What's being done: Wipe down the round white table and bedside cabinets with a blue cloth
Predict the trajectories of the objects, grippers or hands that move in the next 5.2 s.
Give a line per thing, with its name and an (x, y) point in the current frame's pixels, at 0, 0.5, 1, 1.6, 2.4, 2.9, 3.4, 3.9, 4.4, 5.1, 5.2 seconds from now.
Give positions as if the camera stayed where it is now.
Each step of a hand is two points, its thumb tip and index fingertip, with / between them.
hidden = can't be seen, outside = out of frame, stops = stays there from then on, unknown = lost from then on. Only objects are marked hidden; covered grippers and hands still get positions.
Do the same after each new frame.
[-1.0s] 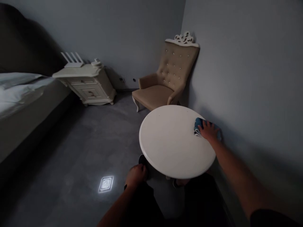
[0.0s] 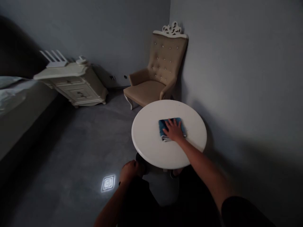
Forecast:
folded blue cloth: (171, 129) (185, 133) (151, 148) (195, 146) (190, 155) (195, 120) (176, 102) (139, 121) (177, 140) (149, 154) (161, 155)
right hand: (163, 129)/(165, 122) (176, 131)/(180, 125) (138, 153)/(139, 142) (185, 145)/(189, 138) (179, 157)/(181, 146) (193, 120)/(200, 116) (168, 100)/(173, 98) (129, 124)/(131, 117) (168, 143)/(170, 133) (139, 164)/(140, 149) (152, 164)/(152, 149)

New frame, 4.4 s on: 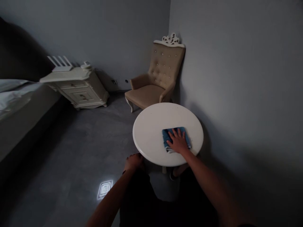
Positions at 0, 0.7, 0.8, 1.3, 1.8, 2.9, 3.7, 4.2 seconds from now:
folded blue cloth: (176, 139) (150, 151) (161, 152) (194, 132) (183, 109) (186, 120) (185, 128) (182, 144)
left hand: (143, 155)/(141, 158) (135, 163)/(134, 164) (135, 160)/(133, 163) (134, 156)/(132, 161) (132, 155)/(129, 160) (135, 154)/(133, 160) stops
right hand: (167, 141)/(169, 132) (141, 159)/(142, 146) (153, 160)/(153, 146) (188, 132)/(189, 126) (182, 107)/(185, 104) (180, 120)/(182, 115) (178, 130)/(179, 123) (174, 146)/(175, 136)

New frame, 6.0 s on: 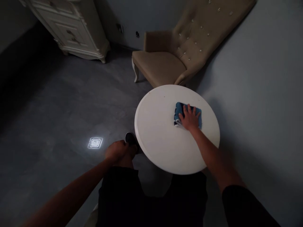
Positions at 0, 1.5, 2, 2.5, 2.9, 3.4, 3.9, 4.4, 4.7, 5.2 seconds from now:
folded blue cloth: (187, 116) (180, 116) (180, 93) (169, 162) (170, 128) (172, 90) (161, 145) (160, 115) (163, 90) (150, 106)
left hand: (127, 143)/(125, 148) (126, 142)/(124, 148) (123, 142)/(121, 146) (125, 145)/(124, 149) (124, 145)/(123, 149) (120, 142)/(119, 147) stops
right hand: (179, 114)/(184, 106) (172, 114)/(176, 106) (173, 91)/(178, 86) (156, 163)/(159, 146) (160, 127)/(164, 117) (165, 86)/(170, 82) (148, 147)/(153, 131) (151, 113)/(156, 104) (154, 85)/(161, 81) (139, 105)/(144, 96)

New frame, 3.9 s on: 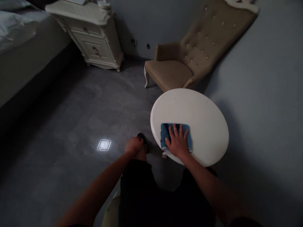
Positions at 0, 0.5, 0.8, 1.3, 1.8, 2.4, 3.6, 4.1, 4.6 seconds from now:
folded blue cloth: (176, 137) (173, 113) (175, 92) (165, 105) (189, 153) (219, 119) (160, 136) (214, 156) (219, 117)
right hand: (164, 139)/(168, 126) (165, 111)/(169, 104) (167, 88)/(172, 84) (156, 104)/(159, 97) (179, 153)/(182, 141) (216, 118)/(224, 115) (149, 143)/(147, 130) (207, 151)/(209, 143) (220, 114)/(226, 113)

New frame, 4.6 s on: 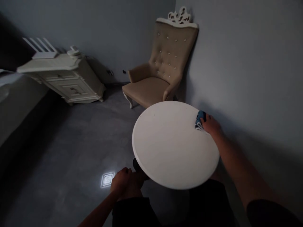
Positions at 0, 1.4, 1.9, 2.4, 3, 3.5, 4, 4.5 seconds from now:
folded blue cloth: (201, 120) (158, 181) (210, 158) (195, 114) (147, 113) (201, 120) (139, 129) (189, 123)
right hand: (201, 118)/(206, 114) (149, 197)/(143, 181) (203, 154)/(202, 144) (189, 109)/(193, 106) (138, 111)/(142, 106) (193, 114)/(198, 111) (129, 130)/(133, 121) (181, 121)/(184, 115)

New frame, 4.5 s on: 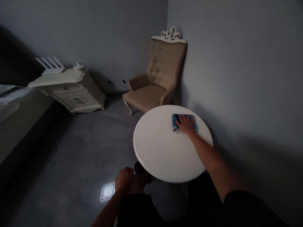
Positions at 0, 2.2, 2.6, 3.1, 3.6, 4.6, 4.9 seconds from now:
folded blue cloth: (184, 123) (144, 150) (206, 143) (160, 154) (189, 157) (168, 171) (209, 155)
right hand: (177, 121)/(179, 116) (134, 153)/(140, 141) (200, 141)/(203, 134) (148, 157)/(151, 145) (180, 157)/(182, 146) (158, 179)/(158, 163) (204, 154)/(206, 145)

